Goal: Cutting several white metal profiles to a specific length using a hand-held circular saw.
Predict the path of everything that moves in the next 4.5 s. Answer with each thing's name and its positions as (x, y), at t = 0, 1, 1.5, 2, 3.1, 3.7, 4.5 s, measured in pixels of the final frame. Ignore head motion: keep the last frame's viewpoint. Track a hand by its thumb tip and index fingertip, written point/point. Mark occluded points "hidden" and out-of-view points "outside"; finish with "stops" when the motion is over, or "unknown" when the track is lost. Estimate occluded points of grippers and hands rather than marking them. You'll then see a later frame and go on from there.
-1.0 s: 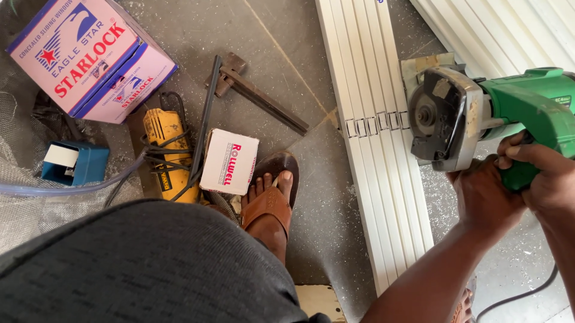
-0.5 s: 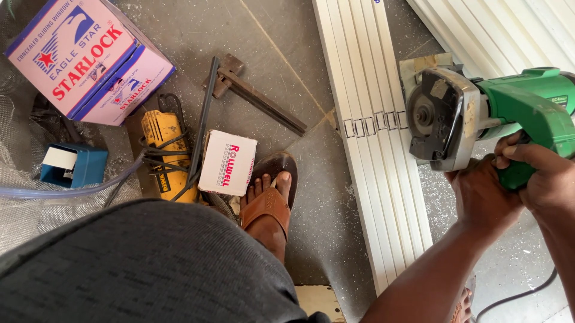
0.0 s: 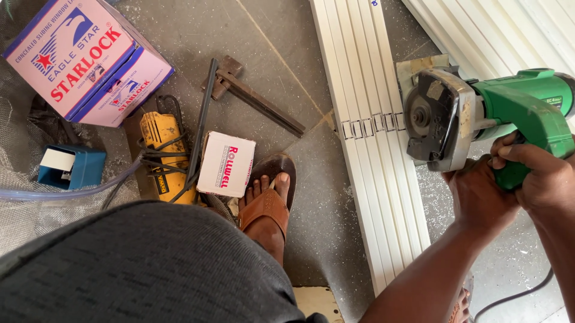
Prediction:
green hand-held circular saw: (486, 118) (486, 119) (486, 118) (500, 110) (485, 117) (487, 116) (502, 112)
left hand: (521, 182)/(508, 180) (519, 183)/(507, 180) (518, 183)/(505, 182) (529, 178)/(515, 175) (528, 185)/(509, 184) (532, 185)/(513, 184) (538, 185)/(518, 182)
right hand: (508, 154)/(507, 150) (506, 154)/(501, 146) (507, 152)/(501, 147) (529, 148)/(522, 141) (510, 149)/(506, 144) (513, 153)/(511, 151) (530, 150)/(520, 144)

